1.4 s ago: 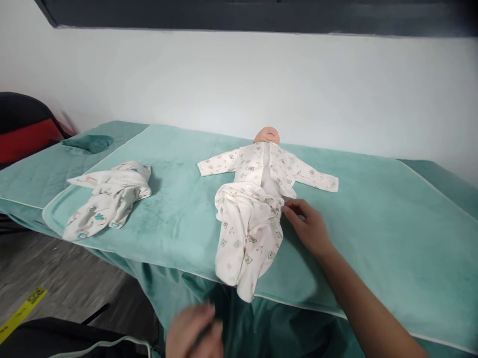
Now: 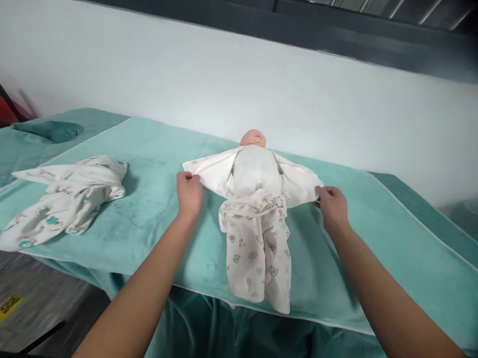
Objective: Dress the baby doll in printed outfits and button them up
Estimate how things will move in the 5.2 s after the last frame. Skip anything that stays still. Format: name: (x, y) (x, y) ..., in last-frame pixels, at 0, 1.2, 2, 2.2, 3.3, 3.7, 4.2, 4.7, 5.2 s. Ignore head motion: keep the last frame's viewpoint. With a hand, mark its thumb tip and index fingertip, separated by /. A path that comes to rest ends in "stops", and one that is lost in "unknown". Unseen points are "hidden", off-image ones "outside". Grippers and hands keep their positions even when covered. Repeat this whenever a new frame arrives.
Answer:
white printed baby pants: (257, 246) (258, 244) (259, 241) (258, 240) (258, 243) (259, 244) (257, 242) (255, 229) (256, 225)
left hand: (198, 180)/(197, 178) (233, 202)/(229, 205) (235, 186)/(228, 190) (233, 186)/(227, 189) (238, 195)/(232, 196) (237, 194)/(232, 193) (238, 189)/(230, 190) (232, 163)/(228, 164) (233, 160)/(231, 163)
right hand: (316, 188)/(319, 192) (282, 224)/(284, 217) (287, 214)/(289, 211) (292, 208)/(294, 204) (279, 212)/(286, 210) (279, 212)/(282, 209) (282, 198)/(284, 197) (274, 166)/(277, 170) (269, 159)/(275, 162)

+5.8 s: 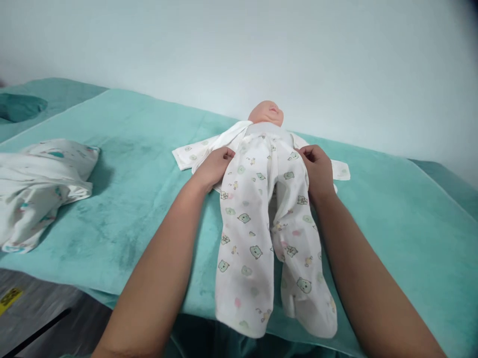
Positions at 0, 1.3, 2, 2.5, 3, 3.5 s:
white printed baby pants: (269, 225) (277, 225) (262, 223) (256, 223) (258, 220) (258, 208)
left hand: (238, 164)/(237, 163) (245, 157)/(244, 157) (236, 155)/(242, 144) (232, 142)/(232, 149) (239, 142)/(239, 144) (235, 133)/(231, 135)

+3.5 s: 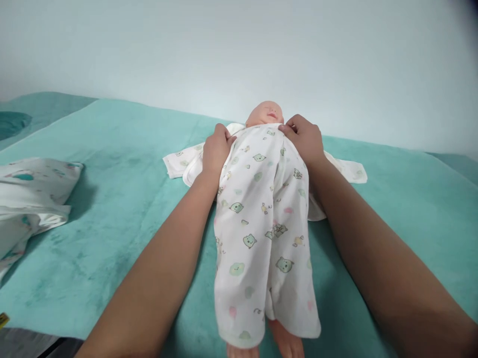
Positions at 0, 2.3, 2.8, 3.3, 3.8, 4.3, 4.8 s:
baby doll: (263, 167) (269, 164) (269, 164) (271, 160) (269, 164) stops
white printed baby pants: (264, 221) (266, 220) (268, 220) (271, 221) (267, 217) (268, 217) (265, 206)
right hand: (279, 129)/(287, 135) (293, 169)/(286, 169) (294, 168)/(300, 175) (296, 164)/(294, 167) (293, 170)/(293, 172) (292, 163)/(295, 168) (293, 168)/(296, 168)

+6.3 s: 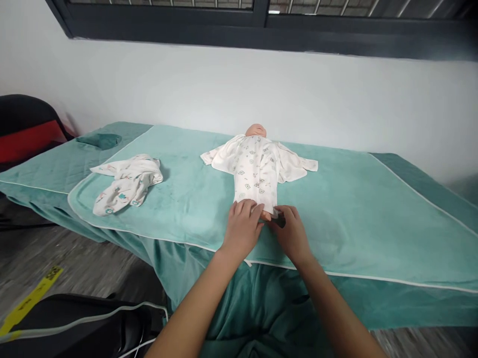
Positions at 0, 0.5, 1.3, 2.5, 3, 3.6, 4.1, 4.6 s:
white printed baby shirt: (228, 156) (228, 156) (230, 151) (232, 162) (230, 164) (238, 161) (253, 151) (255, 162)
left hand: (260, 223)/(264, 207) (265, 218)/(267, 212) (242, 177)/(244, 167) (222, 180)/(225, 178) (214, 170)/(213, 171) (213, 167)/(214, 169) (262, 160)/(264, 167) (250, 136)/(248, 138)
right hand: (270, 218)/(273, 210) (278, 223)/(277, 224) (276, 181)/(273, 184) (289, 190)/(283, 187) (287, 164)/(293, 161) (265, 139)/(271, 146) (259, 139)/(263, 146) (262, 139)/(262, 143)

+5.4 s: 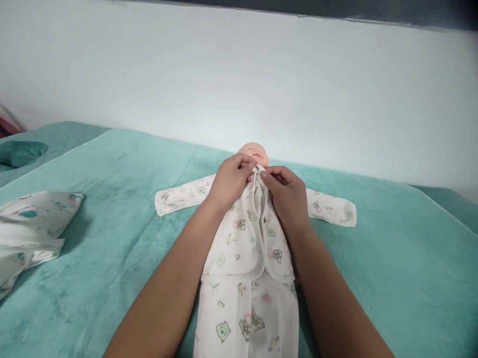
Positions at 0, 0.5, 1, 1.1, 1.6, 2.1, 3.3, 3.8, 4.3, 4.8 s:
left hand: (254, 168)/(257, 169) (252, 169)/(256, 165) (252, 174)/(257, 164) (248, 174)/(256, 165) (242, 177)/(248, 180) (253, 187)/(250, 192) (259, 187)/(263, 185) (254, 197)/(261, 186) (253, 193)/(259, 185) (255, 190)/(259, 184)
right hand: (264, 174)/(261, 174) (257, 178)/(254, 178) (255, 181)/(254, 180) (254, 181)/(256, 179) (260, 177)/(266, 185) (257, 196)/(261, 207) (263, 195)/(264, 191) (260, 199)/(264, 190) (262, 196)/(263, 190) (262, 193)/(260, 191)

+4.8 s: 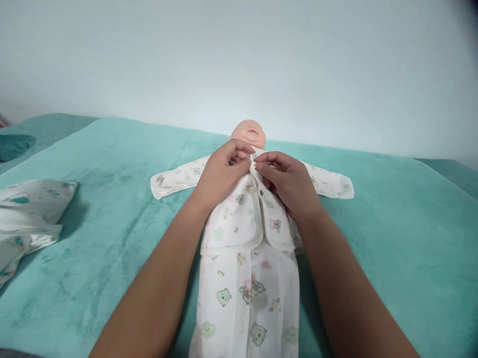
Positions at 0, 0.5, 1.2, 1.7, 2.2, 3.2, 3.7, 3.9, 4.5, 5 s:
left hand: (250, 163)/(254, 157) (245, 164)/(253, 162) (256, 189)/(252, 195) (258, 190)/(252, 196) (263, 193)/(254, 193) (261, 193)/(255, 188) (261, 193)/(255, 186) (259, 192)/(255, 184) (255, 193)/(257, 189) (254, 196)/(262, 187)
right hand: (257, 166)/(256, 165) (259, 167)/(260, 165) (260, 197)/(275, 209) (260, 182)/(269, 198) (262, 180)/(268, 195) (265, 182)/(265, 194) (255, 205)/(265, 192) (255, 205)/(265, 191) (261, 200)/(263, 189) (261, 202)/(261, 189)

